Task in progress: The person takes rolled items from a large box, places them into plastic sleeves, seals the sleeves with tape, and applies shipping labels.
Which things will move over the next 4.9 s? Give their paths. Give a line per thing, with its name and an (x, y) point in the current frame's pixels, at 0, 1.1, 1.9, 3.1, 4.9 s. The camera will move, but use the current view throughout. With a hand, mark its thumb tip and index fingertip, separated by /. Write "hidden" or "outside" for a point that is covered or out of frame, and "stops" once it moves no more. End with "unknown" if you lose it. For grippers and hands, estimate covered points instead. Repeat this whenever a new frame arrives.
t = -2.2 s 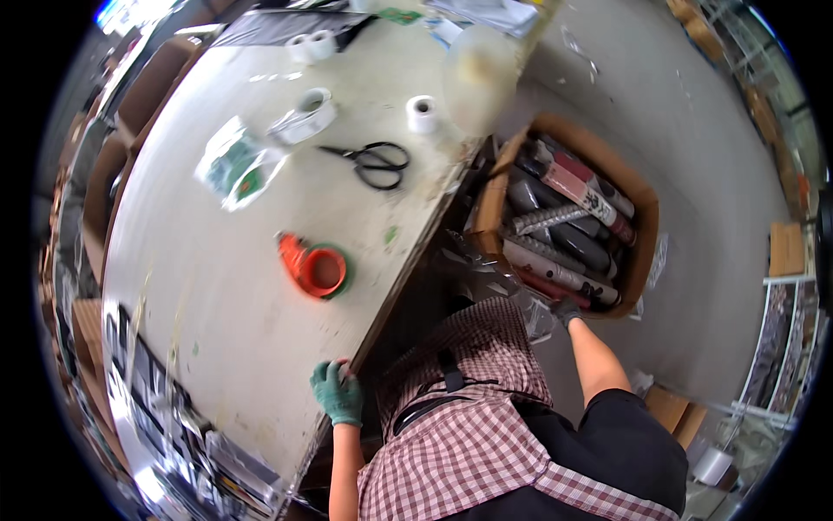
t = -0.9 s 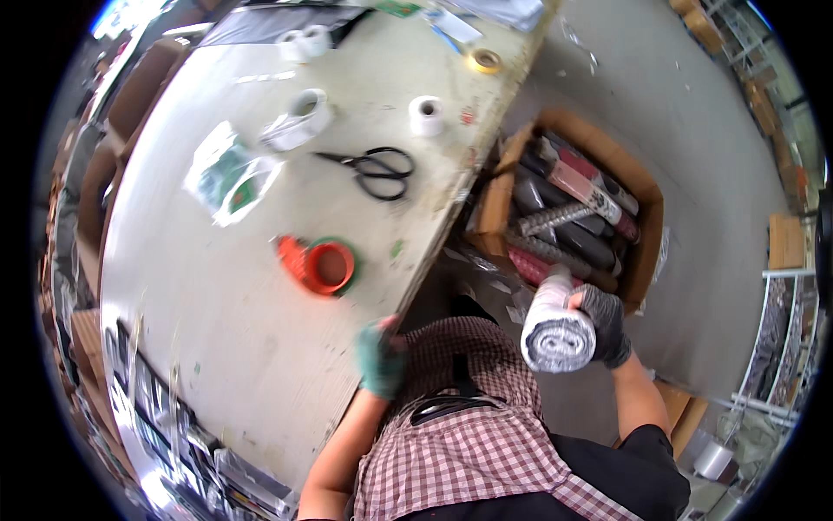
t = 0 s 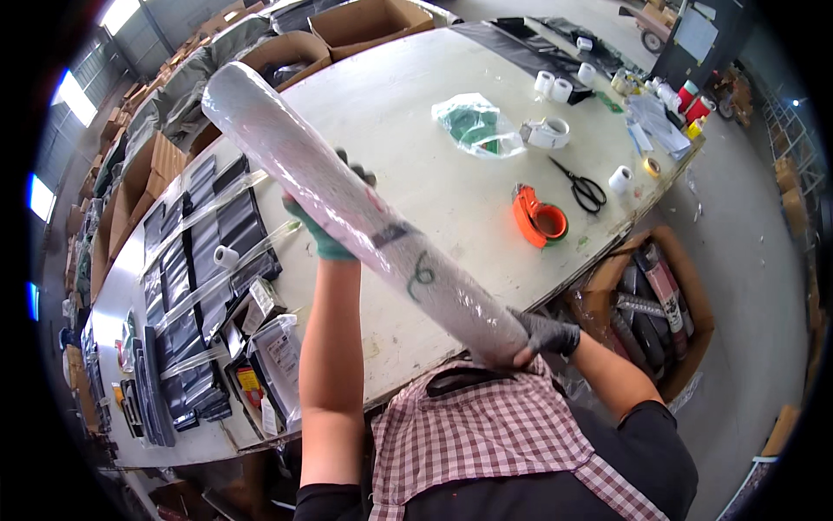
white floral rolled mat: (368, 221) (405, 224) (465, 190) (456, 200) (445, 255)
gray plastic sleeve: hidden (192, 269) (201, 253) (370, 204) (348, 149)
left hand: (273, 198)/(330, 152) (349, 319)/(356, 313) (224, 326)/(225, 325) (411, 311)/(414, 302) (377, 221)/(371, 220)
right hand: (516, 366)/(482, 317) (414, 254)/(397, 209) (481, 222)/(464, 187) (461, 229)/(461, 187) (474, 299)/(467, 249)

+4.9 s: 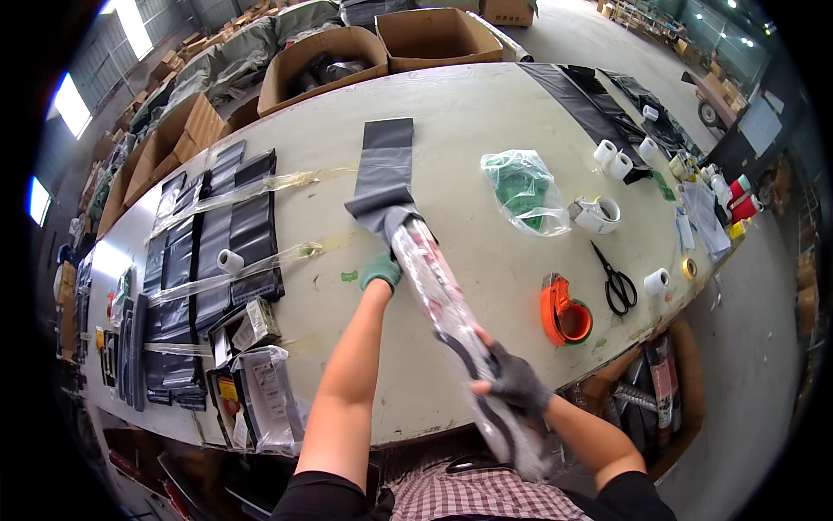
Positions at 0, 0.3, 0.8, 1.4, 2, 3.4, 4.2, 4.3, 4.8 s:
white floral rolled mat: (459, 336) (422, 337) hidden hidden hidden hidden hidden hidden hidden
gray plastic sleeve: (385, 180) (372, 187) (411, 301) (387, 269) (384, 267) (387, 270) (390, 272) (383, 277) (394, 271)
small white paper tag: hidden hidden hidden (239, 433) (248, 421) (246, 420) (230, 403) (297, 396) hidden
left hand: (398, 264)/(392, 260) (376, 263)/(373, 263) (442, 430)/(439, 422) (409, 410)/(407, 414) (252, 431)/(244, 428) (253, 428)/(244, 423) (242, 415)/(239, 415) (299, 411)/(295, 411) (433, 415)/(426, 414)
right hand: (476, 394)/(484, 336) (427, 277)/(439, 263) (486, 416)/(486, 414) (467, 368)/(472, 365) (444, 393)/(443, 389) (446, 398)/(447, 395) (439, 399)/(440, 400) (431, 390)/(429, 404) (446, 369)/(444, 374)

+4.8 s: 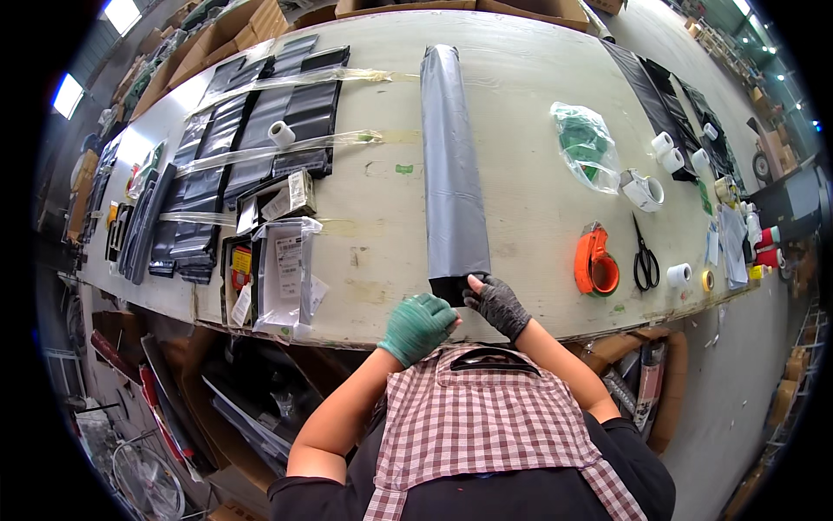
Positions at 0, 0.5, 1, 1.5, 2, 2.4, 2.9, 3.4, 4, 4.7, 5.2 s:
gray plastic sleeve: (453, 172) (450, 166) (448, 168) (453, 169) (454, 170) (453, 179) (453, 172) (459, 173) (449, 137) (451, 168) (446, 176)
left hand: (456, 319)/(450, 316) (478, 289)/(492, 278) (469, 281)/(469, 271) (476, 291)/(475, 285) (485, 292)/(479, 287) (438, 336)/(434, 334) (484, 293)/(479, 293) (400, 333)/(417, 311) (431, 190)/(432, 201) (431, 245)/(427, 242) (298, 296)/(300, 287)
right hand: (475, 281)/(471, 287) (499, 294)/(494, 270) (483, 285)/(486, 284) (485, 287)/(486, 290) (489, 283)/(486, 293) (487, 283)/(496, 303) (487, 287)/(488, 296) (502, 275)/(493, 258) (492, 192)/(491, 197) (483, 247)/(485, 237) (483, 258)/(481, 246)

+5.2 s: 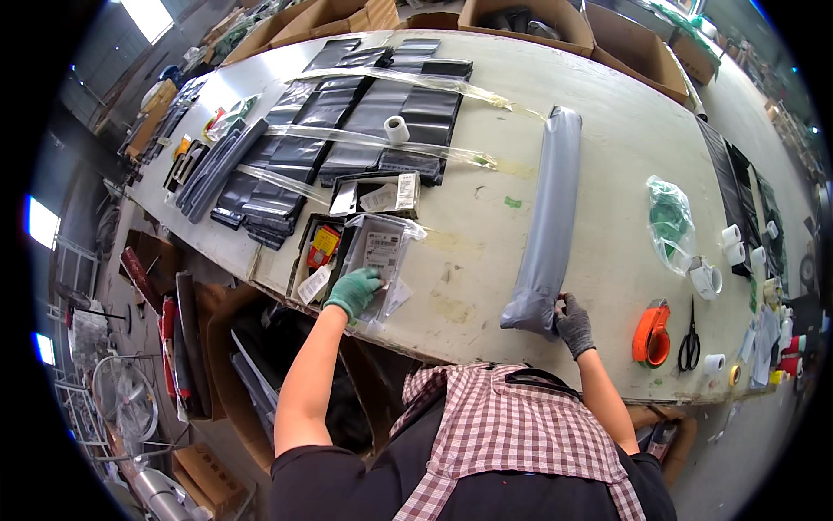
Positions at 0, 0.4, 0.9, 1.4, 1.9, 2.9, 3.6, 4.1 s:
gray plastic sleeve: (552, 221) (552, 222) (563, 209) (563, 209) (563, 209) (563, 209) (559, 211) (541, 259)
white shipping label: (380, 257) (381, 256) (564, 263) (558, 271) (547, 277) (613, 173) (558, 193) (537, 252)
left hand: (375, 289)/(381, 281) (379, 286)/(365, 279) (514, 312)/(512, 302) (521, 309)/(520, 308) (527, 311)/(527, 314) (355, 406)/(350, 395) (571, 210)/(568, 175) (522, 303)/(513, 258)
right hand: (560, 306)/(561, 295) (559, 304)/(561, 295) (541, 287)/(536, 281) (547, 289)/(543, 285) (535, 312)/(536, 305) (606, 216)/(605, 210) (568, 253)/(565, 237) (620, 339)/(632, 342)

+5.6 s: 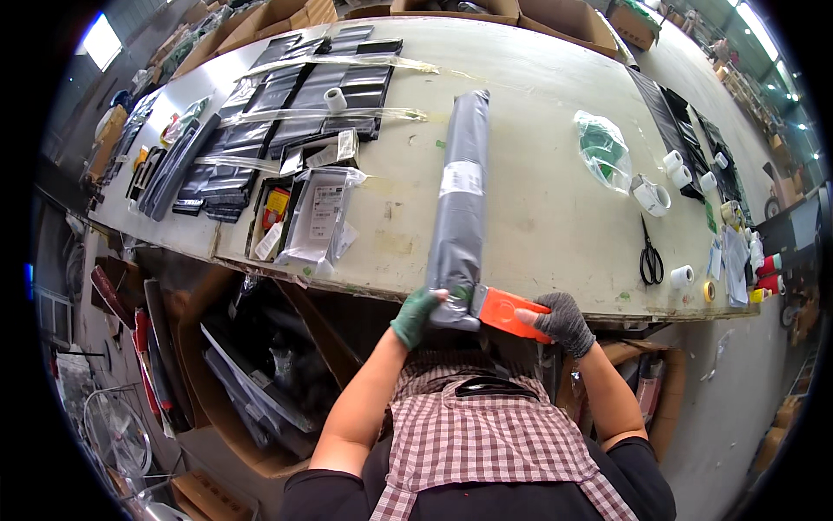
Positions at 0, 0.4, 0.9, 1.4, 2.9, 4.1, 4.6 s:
gray plastic sleeve: (459, 208) (423, 196) (417, 216) (427, 213) hidden hidden hidden
orange tape dispenser: (513, 315) (402, 303) (468, 331) (569, 259) (631, 248) stops
white shipping label: (461, 178) (455, 184) (447, 192) (439, 200) hidden hidden hidden
red, black and white rolled mat: hidden hidden hidden hidden hidden (645, 404) (664, 424)
left hand: (444, 290)/(452, 286) (421, 339)/(372, 310) (412, 338)/(381, 310) (417, 338)/(425, 310) (322, 417)/(317, 421) (573, 237)/(561, 214) (586, 260)/(570, 239)
right hand: (513, 312)/(522, 317) (406, 295)/(422, 298) (477, 338)/(500, 328) (564, 269)/(580, 265) (531, 412)/(533, 412) (646, 390)/(654, 385) (658, 419)/(670, 418)

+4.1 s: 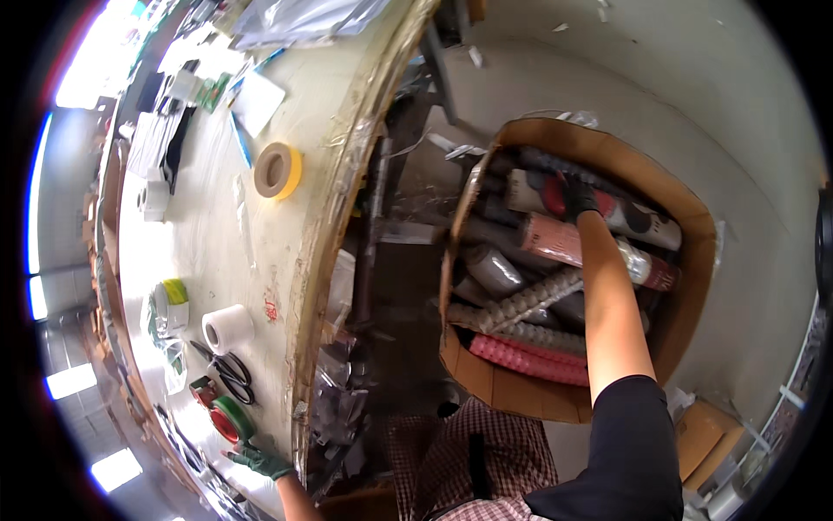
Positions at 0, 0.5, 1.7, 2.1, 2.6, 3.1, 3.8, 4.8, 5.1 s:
red, black and white rolled mat: (592, 208) (642, 237) (224, 425) (224, 425) (210, 452) (210, 452) outside (262, 519) (258, 510)
gray plastic sleeve: hidden hidden (202, 463) (200, 464) outside (200, 459) (193, 417) stops
left hand: (241, 430)/(227, 429) (253, 442)/(241, 440) (243, 486)/(241, 482) (233, 485)/(234, 484) outside (265, 505)/(258, 502) (237, 433)/(228, 427) (243, 448)/(235, 441) (251, 447)/(251, 445)
right hand: (569, 197)/(567, 176) (623, 251)/(640, 222) (261, 448)/(216, 431) (237, 434)/(209, 422) (226, 497)/(238, 504) (166, 427)/(155, 401) outside/(276, 510) outside/(280, 490) outside/(277, 483)

